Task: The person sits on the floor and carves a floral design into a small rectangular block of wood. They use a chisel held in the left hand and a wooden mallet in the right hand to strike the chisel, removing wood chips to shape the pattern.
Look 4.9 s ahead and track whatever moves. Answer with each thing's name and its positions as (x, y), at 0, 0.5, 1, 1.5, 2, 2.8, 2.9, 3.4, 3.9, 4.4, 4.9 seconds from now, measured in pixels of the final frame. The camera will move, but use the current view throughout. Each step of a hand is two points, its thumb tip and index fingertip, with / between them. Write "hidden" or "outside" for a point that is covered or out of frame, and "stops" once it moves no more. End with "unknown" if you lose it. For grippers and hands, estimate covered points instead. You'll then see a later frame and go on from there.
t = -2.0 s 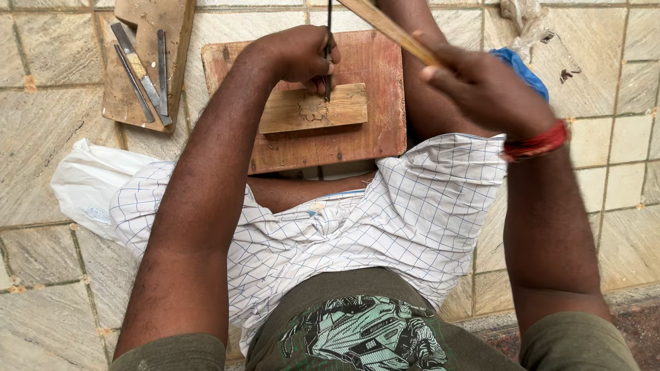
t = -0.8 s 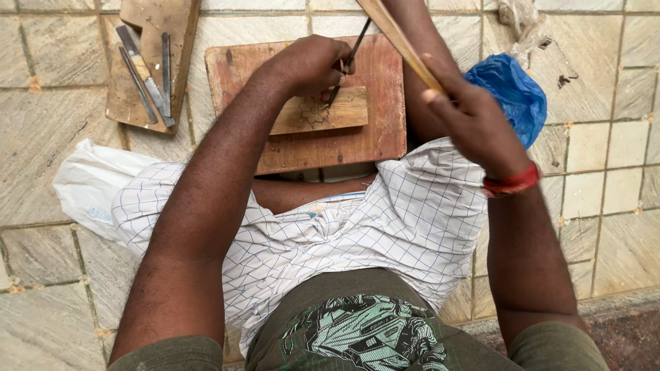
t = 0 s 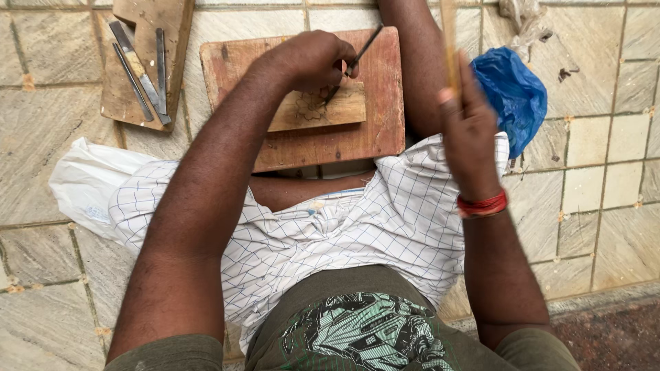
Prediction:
thin dark metal chisel: (354, 63) (359, 72) (350, 79) (295, 76) (270, 98) (279, 101) (278, 101) hidden hidden hidden hidden
flat wooden stick mallet: (451, 46) (446, 61) (444, 70) (426, 70) (425, 71) (409, 78) (409, 74) (276, 109) (201, 131) (260, 112) (260, 105)
left hand: (347, 82)/(352, 72) (344, 88)/(355, 82) (341, 90)/(346, 92) (301, 86)/(301, 83) (283, 93)/(278, 81) (292, 96)/(294, 82) (291, 96)/(294, 82) (292, 105)/(286, 99) (290, 101)/(275, 93) (297, 103)/(290, 98) (298, 100)/(304, 109)
right hand: (450, 90)/(469, 46) (442, 124)/(456, 85) (440, 142)/(457, 104) (430, 154)/(440, 121) (430, 152)/(437, 122) (418, 153)/(425, 121) (418, 151)/(425, 113) (346, 97)/(318, 76) (311, 97)/(274, 89) (323, 99)/(281, 76) (324, 92)/(311, 88)

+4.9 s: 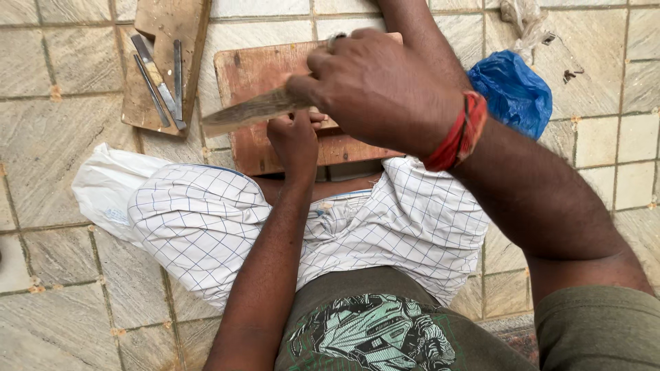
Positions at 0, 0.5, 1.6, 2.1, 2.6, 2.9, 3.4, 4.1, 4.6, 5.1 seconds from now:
thin dark metal chisel: hidden (281, 87) (293, 64) (306, 60) (311, 52) (315, 53) (323, 51) (323, 59) (298, 136) (215, 111)
flat wooden stick mallet: (270, 104) (226, 57) (296, 11) (350, 11) (404, 11) (436, 11) (396, 25) (374, 42) (463, 71) (437, 87)
left hand: (305, 100)/(311, 109) (297, 88)/(281, 81) (304, 72)/(301, 66) (312, 69)/(311, 61) (318, 68)/(318, 62) (320, 67)/(320, 65) (323, 70)/(325, 65) (325, 76)/(325, 69) (301, 143)/(300, 129) (223, 113)/(229, 118)
right hand: (332, 90)/(319, 86) (317, 71)/(296, 49) (351, 43)/(339, 15) unknown

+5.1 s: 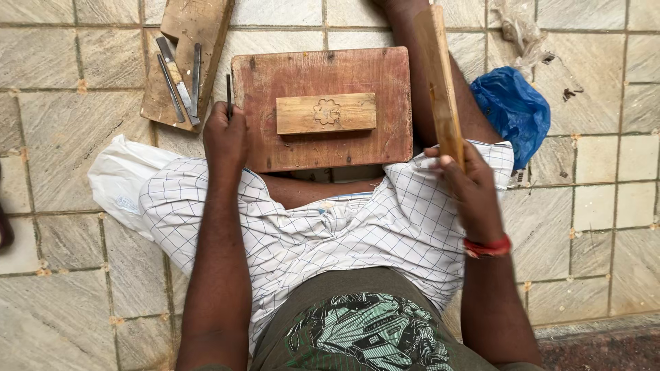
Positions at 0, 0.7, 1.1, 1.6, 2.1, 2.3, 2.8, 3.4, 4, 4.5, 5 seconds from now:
thin dark metal chisel: (229, 107) (221, 103) (211, 106) (199, 102) (247, 133) (271, 138) (269, 128) (301, 140) (334, 151) (335, 148) (335, 145)
flat wooden stick mallet: (441, 88) (402, 61) (397, 63) (412, 71) (440, 110) (453, 113) (412, 109) (417, 82) (413, 142) (401, 144) (407, 129)
reddish wooden work board: (322, 109) (323, 103) (310, 92) (323, 104) stops
small wood block with flower carving: (326, 113) (325, 103) (312, 96) (326, 109) stops
left hand: (237, 109)/(242, 115) (241, 106)/(238, 111) (229, 109)/(223, 100) (221, 106)/(215, 103) (241, 121)/(252, 114) (270, 131)/(274, 121) (274, 127)/(277, 124) (337, 134)/(338, 115) (332, 143)/(344, 114) (330, 147)/(344, 116) (328, 152)/(342, 115)
right hand: (443, 157)/(441, 137) (408, 97)/(405, 81) (403, 90)/(399, 73) (428, 133)/(431, 112) (468, 169)/(481, 138) (483, 169)/(499, 142) (437, 161)/(440, 137) (413, 145)/(420, 142) (424, 216)/(437, 178) (409, 215)/(427, 177) (414, 210)/(432, 174)

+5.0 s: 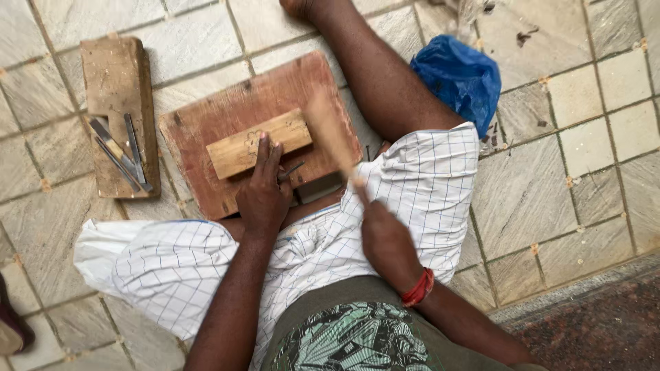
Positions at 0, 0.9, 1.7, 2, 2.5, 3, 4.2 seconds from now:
thin dark metal chisel: (283, 175) (284, 174) (186, 164) (207, 175) (228, 171) (223, 154) (265, 127)
flat wooden stick mallet: (338, 144) (354, 133) (341, 143) (350, 139) (332, 135) (344, 148) (298, 119)
reddish wooden work board: (261, 136) (261, 136) (263, 146) stops
small wood block with flower carving: (260, 143) (260, 143) (255, 154) (256, 154) (251, 162) stops
left hand: (279, 182)/(279, 146) (280, 177)/(278, 144) (194, 168)/(199, 170) (191, 157)/(193, 156) (219, 168)/(218, 154) (232, 163)/(233, 152) (263, 139)/(261, 128)
right hand: (369, 220)/(373, 183) (376, 218)/(381, 181) (355, 201)/(368, 157) (359, 198)/(375, 158) (344, 191)/(349, 158) (355, 181)/(347, 177) (331, 158)/(324, 118)

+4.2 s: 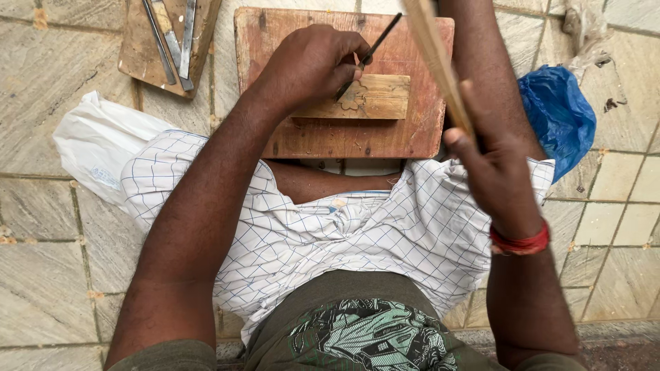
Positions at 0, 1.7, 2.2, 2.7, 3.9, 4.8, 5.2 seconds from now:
thin dark metal chisel: (368, 57) (332, 53) (314, 55) (313, 60) (315, 92) (295, 62) (302, 106)
flat wooden stick mallet: (440, 67) (483, 24) (385, 20) (329, 22) (303, 67) (465, 78) (442, 74)
left hand: (359, 70)/(363, 55) (328, 64)/(326, 50) (317, 66)/(312, 58) (316, 70)/(308, 63) (322, 93)/(307, 87) (303, 57)/(293, 51) (311, 95)/(306, 74)
right hand: (457, 128)/(472, 80) (445, 37)/(451, 38) (396, 38)/(406, 24) (378, 39)/(384, 16) (360, 83)/(345, 61) (465, 148)/(470, 118) (447, 137)/(460, 98)

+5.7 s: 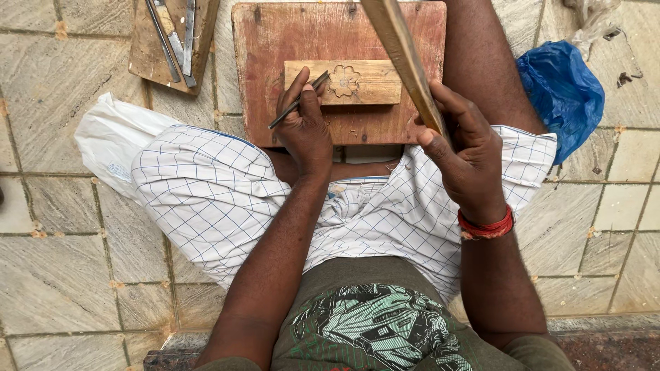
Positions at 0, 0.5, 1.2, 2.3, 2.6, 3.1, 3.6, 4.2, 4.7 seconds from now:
thin dark metal chisel: (299, 100) hidden hidden (305, 48) (310, 33) (347, 36) (385, 56) (381, 49) (374, 39)
flat wooden stick mallet: (405, 62) (273, 108) (220, 93) (309, 12) (427, 20) (485, 59) (441, 66) (438, 60) (494, 39)
left hand: (308, 89)/(307, 73) (314, 89)/(301, 76) (311, 82)/(297, 78) (317, 58)/(306, 46) (331, 45)/(321, 33) (343, 43)/(357, 22) (351, 64)/(373, 52) (352, 62)/(367, 50) (347, 48)/(362, 44)
right hand: (419, 136)/(433, 90) (348, 86)/(326, 69) (308, 58)/(274, 44) (378, 39)/(359, 7) (420, 69)/(422, 3) (486, 119)/(493, 85) (450, 129)/(468, 94) (452, 113)/(467, 77) (472, 83)/(468, 60)

